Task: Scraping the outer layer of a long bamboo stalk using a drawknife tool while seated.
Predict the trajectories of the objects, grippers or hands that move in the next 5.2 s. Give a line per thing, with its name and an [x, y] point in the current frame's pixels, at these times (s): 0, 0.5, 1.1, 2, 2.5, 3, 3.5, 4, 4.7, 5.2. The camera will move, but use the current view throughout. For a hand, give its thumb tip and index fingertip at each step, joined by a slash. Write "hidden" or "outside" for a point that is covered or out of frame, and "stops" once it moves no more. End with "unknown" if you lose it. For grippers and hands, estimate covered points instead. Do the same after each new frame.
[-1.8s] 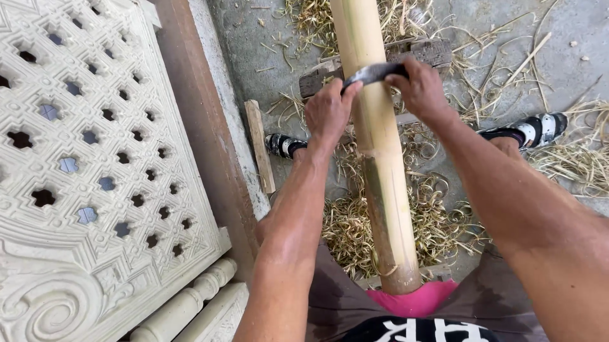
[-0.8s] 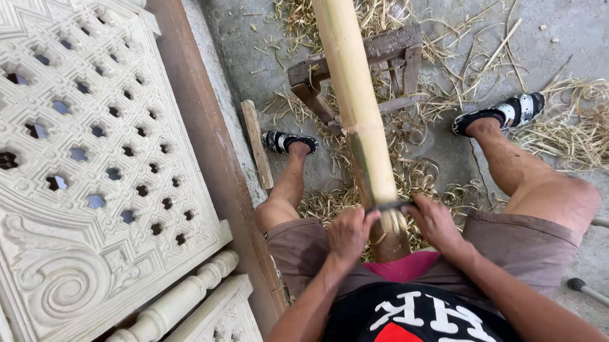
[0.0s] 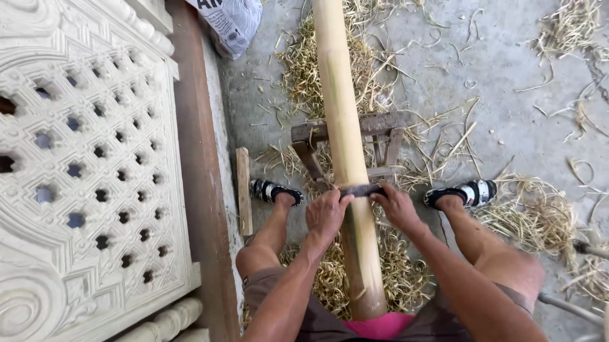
curved metal knife: [361, 190] [367, 259] [350, 144] [359, 234] [340, 139] [363, 236] [340, 160] [356, 232] [259, 201] [265, 219]
long bamboo pole: [344, 138] [344, 138] [344, 138] [344, 138] [344, 138] [344, 138] [344, 138] [344, 138] [333, 114] [313, 127]
left hand: [351, 197]/[341, 198] [356, 262]/[339, 267] [339, 153]/[327, 163] [344, 240]/[329, 247] [328, 147]/[318, 157] [350, 242]/[334, 249] [327, 169]/[319, 177] [341, 239]/[326, 245] [254, 241]/[265, 248] [259, 249]/[269, 260]
right hand: [374, 193]/[380, 193] [383, 266]/[388, 269] [366, 147]/[375, 149] [379, 242]/[384, 237] [356, 143]/[369, 144] [382, 244]/[391, 245] [359, 162]/[371, 164] [374, 239]/[388, 241] [344, 217]/[383, 204] [335, 230]/[366, 218]

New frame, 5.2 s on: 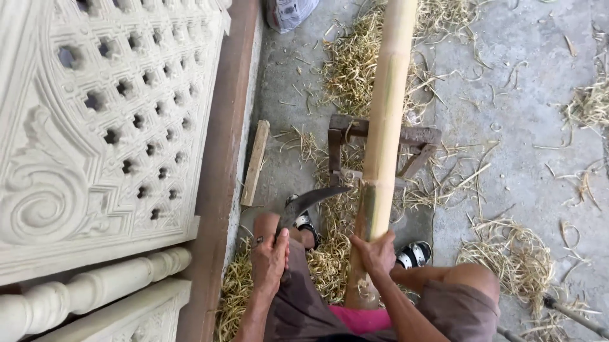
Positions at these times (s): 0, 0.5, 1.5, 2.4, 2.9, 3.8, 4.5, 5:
curved metal knife: [297, 205] [291, 197] [396, 137] [381, 256] [389, 164] [384, 175] stops
long bamboo pole: [384, 133] [389, 126] [400, 140] stops
left hand: [284, 232]/[287, 246] [278, 227]/[284, 243] [389, 138]/[371, 142] [378, 257]/[359, 260] [378, 168]/[363, 177] [371, 178]/[356, 189] [368, 193]/[355, 205] [372, 176]/[358, 186]
right hand: [353, 238]/[384, 237] [361, 230]/[387, 229] [405, 147]/[413, 152] [401, 267]/[401, 272] [402, 171]/[407, 177] [398, 180]/[406, 186] stops

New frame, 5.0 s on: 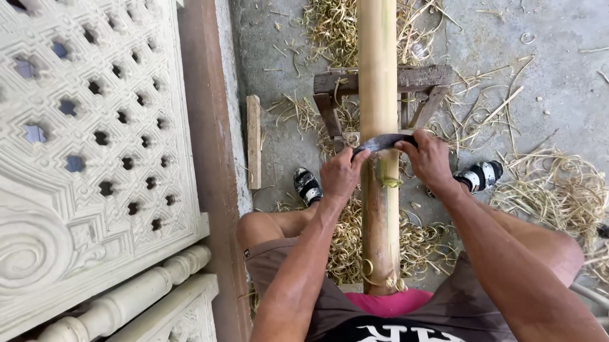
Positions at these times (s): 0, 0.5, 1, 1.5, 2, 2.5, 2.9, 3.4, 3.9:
curved metal knife: [382, 142] [379, 238] [390, 147] [389, 239] [393, 141] [392, 211] [388, 202] [390, 191] [379, 244]
left hand: [366, 150]/[353, 162] [368, 240]/[345, 241] [377, 157]/[360, 164] [377, 246]/[357, 251] [379, 150]/[364, 160] [382, 221]/[362, 225] [376, 211]/[359, 217] [379, 201]/[361, 205] [369, 266]/[352, 262]
right hand: [399, 144]/[411, 145] [399, 253]/[408, 261] [405, 151]/[418, 153] [407, 246]/[416, 248] [407, 147]/[420, 148] [407, 218]/[418, 222] [403, 208]/[414, 212] [404, 195]/[413, 199] [396, 245]/[401, 244]

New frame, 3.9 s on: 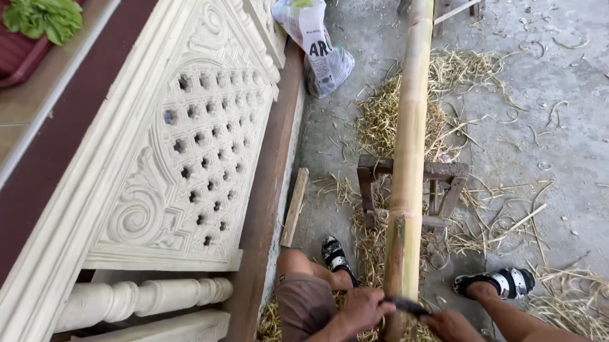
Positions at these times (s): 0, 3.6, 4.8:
curved metal knife: [405, 306] [310, 225] [319, 222]
long bamboo pole: [409, 157] [409, 157] [408, 119]
left hand: [396, 313]/[378, 309] [303, 247]/[295, 245] [310, 246]/[301, 244]
right hand: [424, 319]/[430, 322] [463, 255]/[463, 253] [392, 262]/[441, 250]

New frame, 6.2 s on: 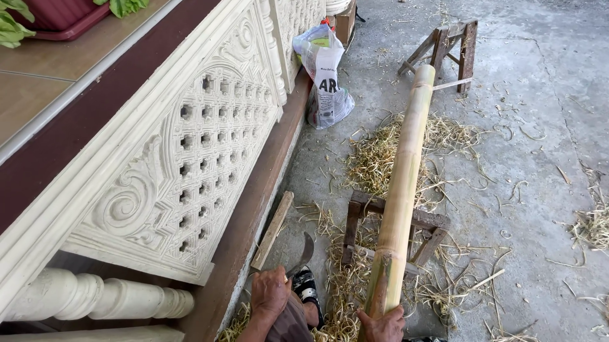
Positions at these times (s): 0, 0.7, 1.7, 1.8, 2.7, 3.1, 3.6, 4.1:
curved metal knife: [304, 256] [303, 264] [310, 252] [311, 259] [362, 261] [370, 267] stops
long bamboo pole: [403, 181] [405, 188] [392, 205] [394, 209] [388, 221] stops
left hand: [289, 280]/[281, 273] [289, 286]/[281, 278] [297, 275]/[286, 274] [298, 283]/[286, 283] [348, 281]/[347, 295] [360, 278]/[360, 290] [361, 273]/[354, 290] [358, 279]/[353, 295]
right hand: [359, 313]/[406, 310] [357, 316]/[400, 317] [363, 307]/[393, 311] [361, 310]/[396, 314] [389, 317]/[391, 324] [409, 258]/[408, 263] [404, 258]/[403, 268] [404, 258]/[405, 268]

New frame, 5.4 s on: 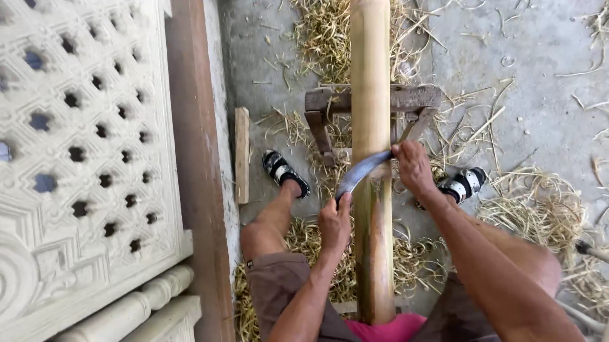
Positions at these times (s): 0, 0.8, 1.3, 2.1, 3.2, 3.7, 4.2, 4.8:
curved metal knife: [358, 171] [358, 172] [358, 201] [358, 177] [357, 203] [359, 167] [356, 161] [359, 209]
left hand: [345, 197]/[346, 213] [348, 196]/[342, 214] [344, 221]/[344, 230] [348, 197]/[345, 212] [340, 219]/[340, 230] [347, 185]/[341, 205] [345, 183]/[341, 201] [342, 223]/[337, 237]
right hand: [393, 152]/[395, 156] [395, 150]/[395, 161] [401, 182]/[401, 189] [398, 147]/[400, 156] [402, 179]/[403, 185] [396, 154]/[402, 153] [392, 145]/[395, 154] [399, 201]/[402, 201]

